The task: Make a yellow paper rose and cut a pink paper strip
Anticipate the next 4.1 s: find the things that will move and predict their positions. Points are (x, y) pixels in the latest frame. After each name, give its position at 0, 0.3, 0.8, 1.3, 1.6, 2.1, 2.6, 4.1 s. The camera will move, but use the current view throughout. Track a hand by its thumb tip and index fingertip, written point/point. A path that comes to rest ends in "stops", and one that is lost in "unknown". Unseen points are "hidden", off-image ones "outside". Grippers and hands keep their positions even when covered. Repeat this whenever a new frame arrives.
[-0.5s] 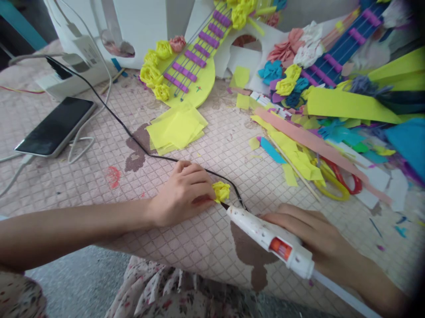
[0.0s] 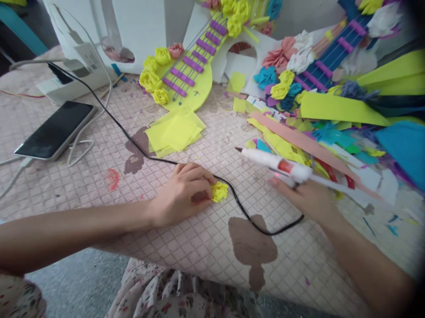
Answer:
white hot glue gun: (260, 158) (257, 129) stops
left hand: (211, 198)/(209, 200) (212, 198)/(209, 200) (212, 198)/(210, 199) (216, 199)/(212, 199) (216, 199)/(212, 198) (213, 198)/(217, 188) stops

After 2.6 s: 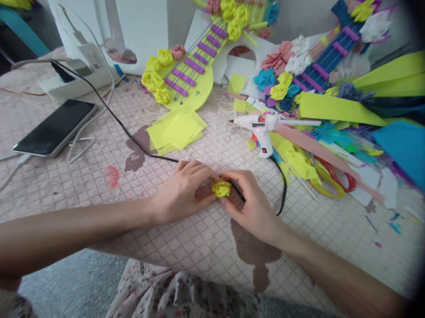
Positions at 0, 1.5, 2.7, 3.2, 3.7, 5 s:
yellow paper rose: (221, 189) (221, 188) (221, 189) (221, 189) (221, 189) (201, 142)
left hand: (216, 195)/(219, 184) (217, 194)/(221, 183) (216, 191)/(227, 181) (218, 192)/(227, 181) (218, 192)/(228, 180) (194, 150)/(196, 130)
right hand: (225, 198)/(222, 177) (226, 199)/(222, 177) (230, 201)/(226, 195) (229, 199)/(225, 197) (229, 199)/(226, 196) (262, 194)/(259, 193)

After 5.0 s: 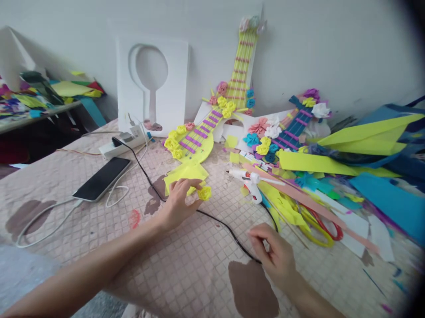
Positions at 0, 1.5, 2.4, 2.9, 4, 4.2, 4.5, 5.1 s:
yellow paper rose: (205, 193) (205, 176) (213, 183) stops
pink paper strip: (305, 200) (305, 200) (305, 200) (305, 200) (305, 200) (305, 200) (305, 200) (306, 179)
left hand: (199, 198)/(201, 185) (201, 182)/(201, 169) (208, 187)/(208, 175) stops
right hand: (253, 240)/(249, 239) (244, 180)/(243, 173) (286, 186)/(279, 184) (273, 162)/(271, 165) (298, 175)/(293, 176) (293, 176)/(284, 173) (299, 172)/(292, 171) (318, 187)/(322, 191)

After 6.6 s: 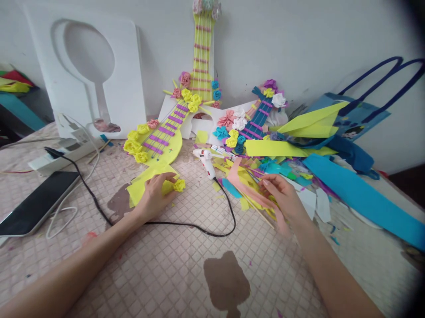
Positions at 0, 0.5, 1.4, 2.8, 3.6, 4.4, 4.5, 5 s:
pink paper strip: (251, 191) (241, 203) (237, 200) (230, 219) (213, 253) (211, 283) (207, 291) (203, 305)
left hand: (176, 190)/(175, 177) (176, 192)/(176, 179) (161, 177)/(164, 175) (232, 230)/(225, 219) (226, 250)/(227, 234) (229, 235)/(221, 232) (230, 242)/(222, 236) (231, 226)/(231, 229)
right hand: (264, 181)/(262, 180) (265, 183)/(263, 183) (245, 205)/(246, 205) (233, 213)/(233, 212) (246, 203)/(246, 203) (245, 208)/(236, 207) (244, 210)/(238, 211) (232, 219)/(231, 215)

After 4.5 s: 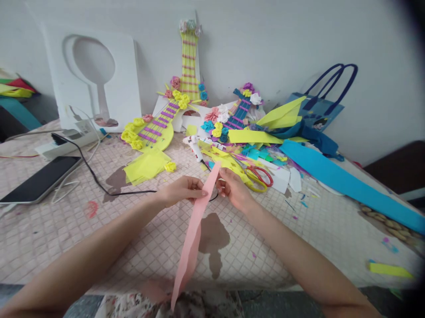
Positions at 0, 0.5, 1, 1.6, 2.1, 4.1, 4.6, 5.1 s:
pink paper strip: (191, 237) (187, 246) (178, 245) (171, 244) (173, 239) (177, 211) (176, 216) (177, 219)
left hand: (210, 195)/(204, 196) (210, 183)/(212, 190) (210, 186)/(206, 189) (206, 181)/(202, 188) (203, 179)/(199, 184) (198, 171)/(198, 176) (199, 173)/(199, 175) (201, 176)/(200, 175)
right hand: (220, 170)/(218, 176) (212, 179)/(212, 179) (214, 179)/(214, 177) (216, 176)/(217, 177) (215, 179)/(215, 177) unknown

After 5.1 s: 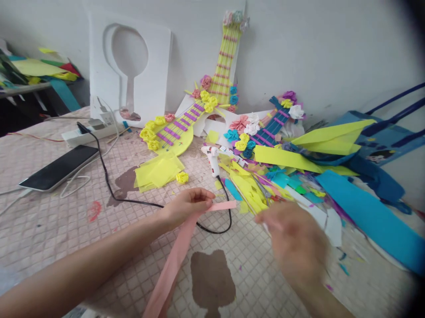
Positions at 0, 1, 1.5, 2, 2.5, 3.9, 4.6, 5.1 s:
pink paper strip: (177, 256) (168, 269) (169, 272) (170, 275) (162, 274) (163, 271) (160, 282) (159, 285)
red and yellow scissors: (272, 201) (272, 201) (272, 201) (272, 201) (272, 201) hidden (261, 215) (256, 212)
left hand: (215, 205)/(214, 200) (220, 212)/(211, 218) (223, 220)/(215, 225) (225, 226)/(214, 230) (221, 217)/(211, 223) (218, 211)/(208, 215) (223, 223)/(213, 224) (222, 234)/(212, 226)
right hand: (267, 215)/(255, 205) (238, 210)/(236, 212) (234, 211)/(238, 226) (225, 224)/(225, 224) (232, 217)/(235, 227) unknown

